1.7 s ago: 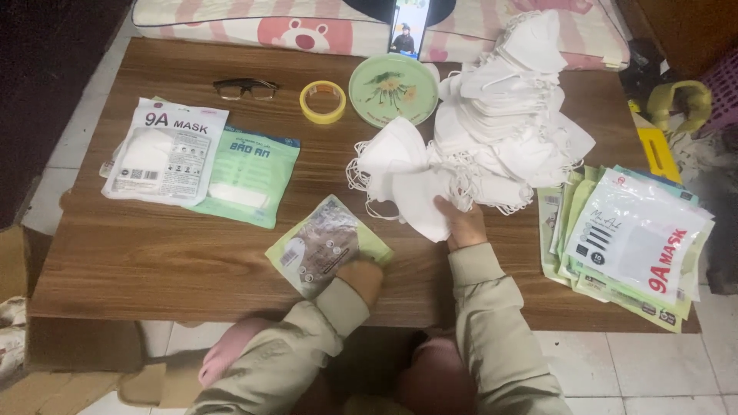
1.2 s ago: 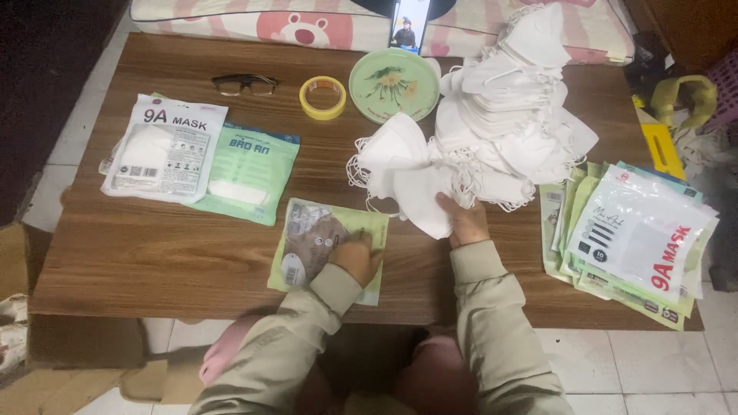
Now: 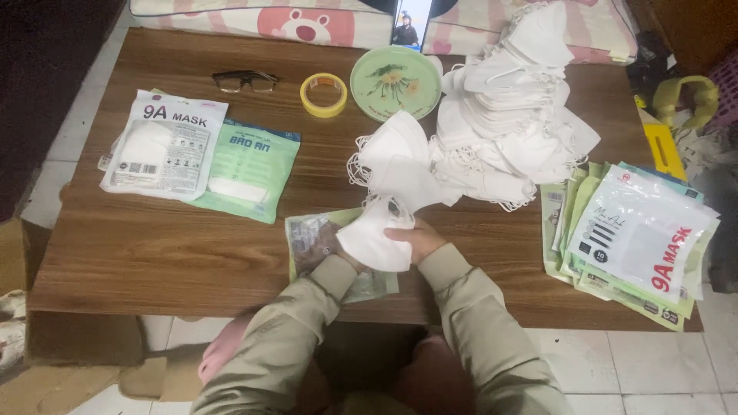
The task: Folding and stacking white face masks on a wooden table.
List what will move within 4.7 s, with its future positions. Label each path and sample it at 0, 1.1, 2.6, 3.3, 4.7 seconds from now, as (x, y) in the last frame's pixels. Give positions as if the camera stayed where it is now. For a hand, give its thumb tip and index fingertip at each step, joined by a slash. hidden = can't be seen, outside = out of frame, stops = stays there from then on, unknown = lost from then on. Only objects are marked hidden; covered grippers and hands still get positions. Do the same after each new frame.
light green mask pouch: (329, 254) (339, 248) (335, 169) (281, 177) (243, 162)
bunch of white masks: (376, 239) (339, 247) (326, 180) (273, 187) (243, 170)
white face mask: hidden (420, 188) (420, 188) (420, 188) (398, 184)
left hand: (377, 239)/(368, 225) (386, 243)/(389, 220) (325, 188)/(311, 183) (308, 215)/(270, 192) (343, 188)/(343, 181)
right hand: (381, 233)/(380, 217) (371, 245)/(369, 235) (435, 192)/(435, 184) (302, 184)/(329, 185) (410, 186)/(419, 165)

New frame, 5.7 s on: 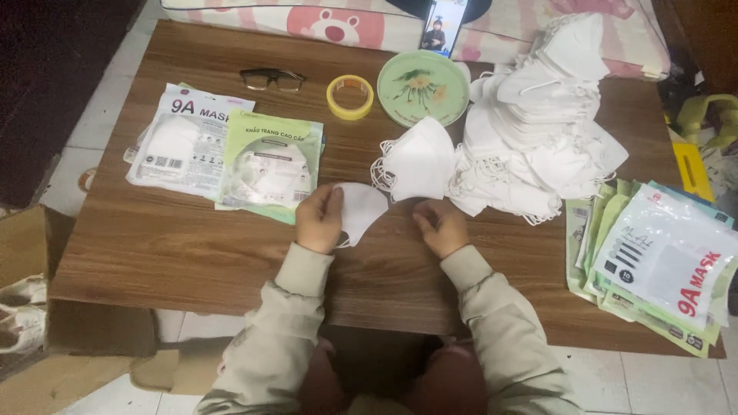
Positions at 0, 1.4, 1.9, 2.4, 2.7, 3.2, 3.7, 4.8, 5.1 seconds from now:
small stack of white masks: (419, 159) (428, 222) (451, 220) stops
white face mask: (359, 210) (360, 210) (375, 218) (375, 225) (374, 224) (368, 210) hidden hidden hidden
white face mask: hidden hidden (435, 214) (435, 214) (433, 215) (431, 215) (394, 242) (375, 216) (377, 215)
left hand: (337, 191)/(344, 189) (335, 187)/(340, 185) (351, 197)/(357, 194) (355, 201)/(362, 199) (356, 202)/(362, 199) (358, 200)/(360, 196) (374, 213)/(381, 211) (355, 204)/(356, 198) (350, 200)/(356, 193)
right hand: (415, 215)/(417, 207) (435, 217)/(432, 173) (446, 217)/(452, 198) (444, 219)/(454, 198) (451, 216)/(454, 202) (447, 200)/(448, 194) (409, 220)/(411, 214) (440, 213)/(445, 202) (440, 225)/(454, 205)

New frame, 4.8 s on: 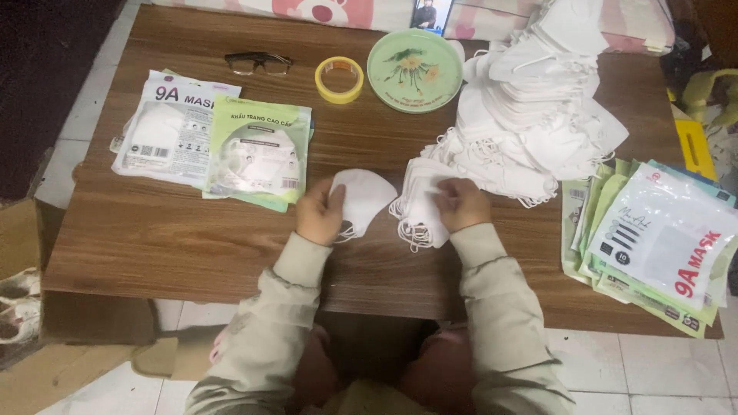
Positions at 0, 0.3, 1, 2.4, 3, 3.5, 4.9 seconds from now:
white face mask: (427, 198) (427, 198) (427, 198) (369, 202) (369, 201) (361, 192) hidden
white face mask: hidden hidden hidden (428, 198) (426, 199) (427, 200) (389, 219)
left hand: (342, 188)/(344, 182) (337, 184)/(343, 177) (338, 183)/(348, 180) (345, 188)/(350, 182) (344, 185)/(349, 180) (345, 185)/(346, 178) (376, 210)/(386, 200)
right hand: (431, 196)/(437, 184) (432, 208)/(447, 187) (437, 199)/(443, 188) (434, 197)/(440, 186) (430, 208)/(445, 192) (445, 183)/(450, 177) (390, 209)/(399, 198)

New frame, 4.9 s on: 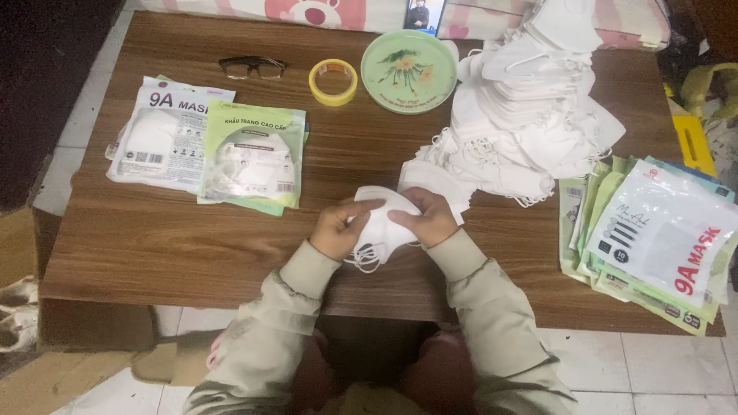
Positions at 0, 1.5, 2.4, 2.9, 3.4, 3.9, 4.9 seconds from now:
white face mask: (384, 220) (351, 193) hidden hidden hidden hidden hidden
white face mask: hidden (422, 195) (361, 207) (368, 209) (358, 204) hidden hidden
white face mask: hidden hidden (421, 193) (421, 193) (418, 197) (382, 224) (359, 204)
left hand: (370, 211)/(380, 201) (342, 192)/(344, 179) (345, 190)/(347, 188) (341, 189)/(349, 189) (337, 189)/(339, 186) (355, 195)/(363, 195) (331, 185)/(336, 185)
right hand: (385, 210)/(394, 199) (441, 182)/(444, 176) (425, 206)/(436, 183) (424, 207)/(443, 174) (436, 184)/(440, 179) (397, 203)/(402, 197) (431, 202)/(443, 178)

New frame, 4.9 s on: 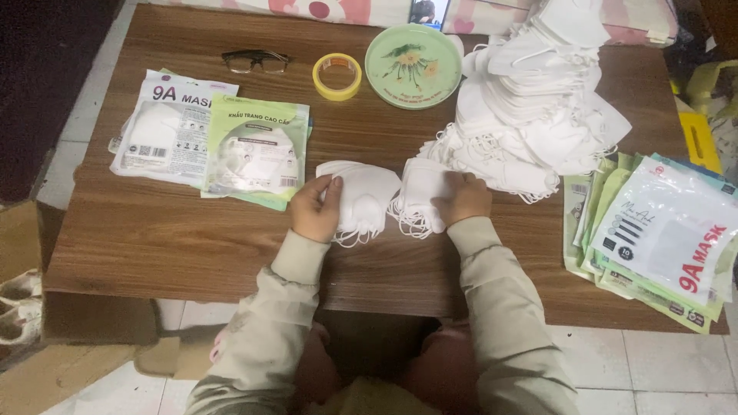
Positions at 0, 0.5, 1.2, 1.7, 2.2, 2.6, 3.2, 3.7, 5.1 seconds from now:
white face mask: (423, 191) (430, 184) (386, 222) (363, 191) (372, 199) (360, 194) hidden hidden hidden
white face mask: hidden hidden hidden (424, 188) (427, 186) (440, 163) (384, 211) (381, 215) (348, 235)
left hand: (337, 181)/(342, 180) (342, 182)/(342, 180) (376, 198)/(374, 198) (350, 187)/(346, 181) (350, 182)/(349, 179) (345, 183)/(342, 179) (360, 186)/(365, 187) (360, 190)/(362, 191) (333, 231)/(335, 215)
right hand: (436, 199)/(449, 175) (453, 175)/(460, 168) (400, 203)/(402, 199) (436, 185)/(442, 176) (440, 197)/(450, 182) (451, 173)/(458, 164) (402, 200)/(408, 186) (390, 210)/(410, 171) (423, 200)/(443, 170)

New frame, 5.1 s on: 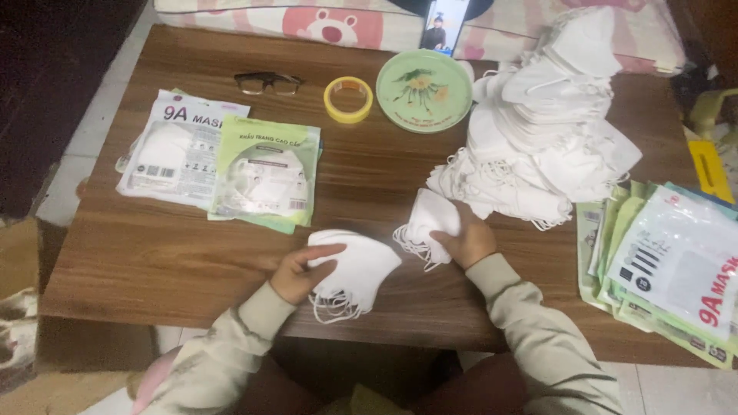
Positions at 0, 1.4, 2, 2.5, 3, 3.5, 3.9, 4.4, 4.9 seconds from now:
small stack of white masks: (432, 225) (465, 213) (459, 214) stops
white face mask: (356, 267) (396, 278) (372, 267) hidden hidden hidden hidden hidden hidden
white face mask: (435, 221) (464, 201) (424, 265) (394, 275) (394, 270) (393, 269) hidden hidden hidden
white face mask: hidden hidden (459, 208) (459, 208) (459, 208) (461, 207) (413, 268) (395, 278) (401, 277)
left hand: (341, 264)/(343, 247) (381, 265)/(381, 259) (370, 249)/(377, 251) (378, 258)/(379, 255) stops
right hand: (433, 232)/(453, 202) (492, 190)/(496, 188) (435, 241)/(436, 233) (403, 254)/(407, 247) (463, 225)/(484, 203) (486, 201)/(490, 197) (429, 242)/(430, 232) (412, 252)/(411, 248) (480, 213)/(504, 183)

